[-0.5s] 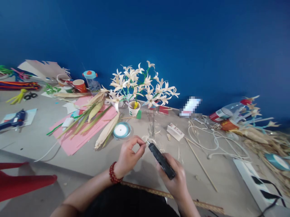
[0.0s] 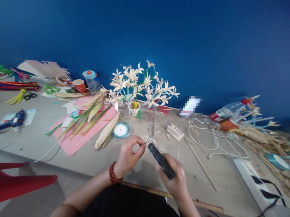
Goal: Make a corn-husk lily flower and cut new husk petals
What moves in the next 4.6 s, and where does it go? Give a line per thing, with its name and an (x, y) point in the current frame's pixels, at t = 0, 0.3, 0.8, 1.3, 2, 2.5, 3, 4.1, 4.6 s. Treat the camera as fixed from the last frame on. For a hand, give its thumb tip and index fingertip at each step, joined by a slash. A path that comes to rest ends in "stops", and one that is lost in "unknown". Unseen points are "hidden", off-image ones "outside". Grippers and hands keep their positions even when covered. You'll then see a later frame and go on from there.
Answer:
black hot glue gun: (161, 161) (161, 161) (162, 161) (162, 162) (160, 162) (161, 162) (160, 162) (181, 143) (182, 146)
right hand: (160, 162)/(159, 163) (160, 162)/(159, 164) (160, 163)/(160, 165) (160, 163)/(160, 166) (159, 164)/(160, 166) (160, 163)/(160, 166) (160, 163)/(160, 164) (185, 151)/(184, 141) (170, 121)/(170, 120)

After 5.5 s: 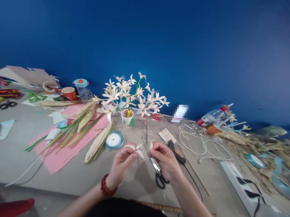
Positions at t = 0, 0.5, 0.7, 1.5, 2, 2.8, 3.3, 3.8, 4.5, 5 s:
corn-husk lily on a wire stem: (137, 149) (140, 155) (141, 156) (142, 155) stops
corn-husk petal: (151, 146) (144, 156) (145, 158) (145, 157) (144, 154) (144, 155) (143, 155) (144, 155) hidden hidden
left hand: (136, 153)/(136, 155) (138, 160)/(138, 161) (139, 160)/(139, 161) stops
right hand: (151, 150)/(153, 152) (143, 163)/(146, 167) (150, 165)/(145, 163) (147, 158)/(147, 158) (146, 155)/(146, 156) (146, 155)/(145, 156) (146, 155)/(145, 156) (147, 155)/(147, 155) (145, 155)/(148, 150) (147, 157)/(150, 151)

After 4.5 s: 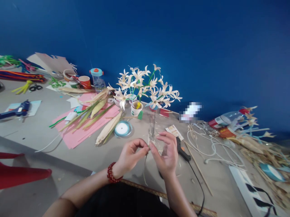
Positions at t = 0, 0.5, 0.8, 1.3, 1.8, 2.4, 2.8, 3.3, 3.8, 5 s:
corn-husk lily on a wire stem: (150, 143) (151, 142) (151, 143) (151, 144) (149, 150) (150, 154) (146, 148) (149, 148) (149, 147) (145, 139)
left hand: (149, 147)/(146, 150) (149, 147)/(146, 150) (149, 148)/(147, 151) (148, 149)/(147, 152) (145, 150)/(148, 150) (147, 154)/(151, 154) (146, 149)/(147, 151) (148, 152)/(148, 152) (151, 150)/(150, 149) (144, 143)/(142, 146)
right hand: (153, 143)/(157, 139) (155, 145)/(159, 139) (153, 145)/(157, 139) (153, 145)/(157, 140) (152, 153)/(158, 144) (151, 153)/(153, 150) (150, 156)/(151, 151) (148, 156)/(148, 156) (151, 154)/(151, 157) (185, 157)/(183, 154)

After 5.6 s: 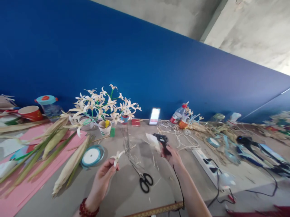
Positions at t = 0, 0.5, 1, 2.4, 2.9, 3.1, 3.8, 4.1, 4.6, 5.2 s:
black hot glue gun: (162, 143) (154, 144) hidden (139, 156) (137, 160) (138, 161) (139, 162) (142, 163) (143, 166) (143, 166)
corn-husk lily on a wire stem: (117, 158) (117, 157) (117, 158) (130, 177) (136, 183) (138, 185) (141, 183) (124, 170) (118, 155) (120, 155)
left hand: (116, 164)/(116, 167) (116, 164)/(115, 167) (116, 164)/(116, 166) (122, 180)/(128, 176) (130, 178)/(135, 176) (131, 179)/(135, 179) (133, 182)/(134, 183) (118, 176)/(121, 173) (117, 161)/(117, 166) (118, 161)/(119, 168)
right hand: (166, 146)/(161, 149) (155, 150)/(157, 147) unknown

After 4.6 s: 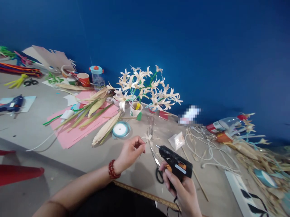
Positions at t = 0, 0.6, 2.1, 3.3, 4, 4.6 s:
black hot glue gun: (175, 163) (179, 164) (173, 160) (169, 164) (167, 164) (183, 153)
corn-husk lily on a wire stem: (148, 140) (150, 140) (151, 143) (151, 143) (151, 142) (142, 138)
left hand: (146, 145)/(144, 148) (147, 145)/(146, 151) (151, 148)/(149, 150) (151, 147)/(149, 151) (151, 147)/(148, 150) (142, 144)/(139, 147)
right hand: (166, 167)/(162, 167) (167, 169)/(163, 170) (163, 165)/(158, 168) (162, 168)/(161, 165) (162, 168)/(160, 166) (179, 160)/(181, 155)

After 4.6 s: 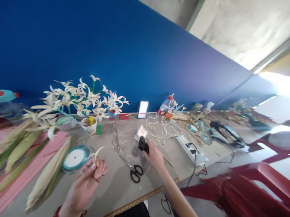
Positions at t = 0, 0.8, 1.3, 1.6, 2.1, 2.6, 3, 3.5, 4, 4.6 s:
black hot glue gun: (144, 145) (137, 145) stops
corn-husk lily on a wire stem: (96, 157) (96, 160) (95, 157) (109, 153) (101, 160) (99, 161) (102, 162) stops
corn-husk petal: hidden hidden (145, 119) (126, 147) (106, 159) (108, 168) (115, 167) (107, 165) stops
left hand: (97, 162)/(95, 169) (99, 166)/(95, 172) (98, 162)/(98, 167) (109, 159)/(110, 159) (102, 166)/(102, 165) (98, 169)/(98, 171) (101, 169)/(99, 174) (103, 171)/(101, 175) stops
right hand: (145, 151)/(145, 146) (154, 123)/(155, 121) (144, 118)/(144, 119) (126, 150)/(129, 151) (108, 161)/(110, 164) (106, 171)/(105, 167) (113, 163)/(113, 164) (110, 163)/(108, 165) stops

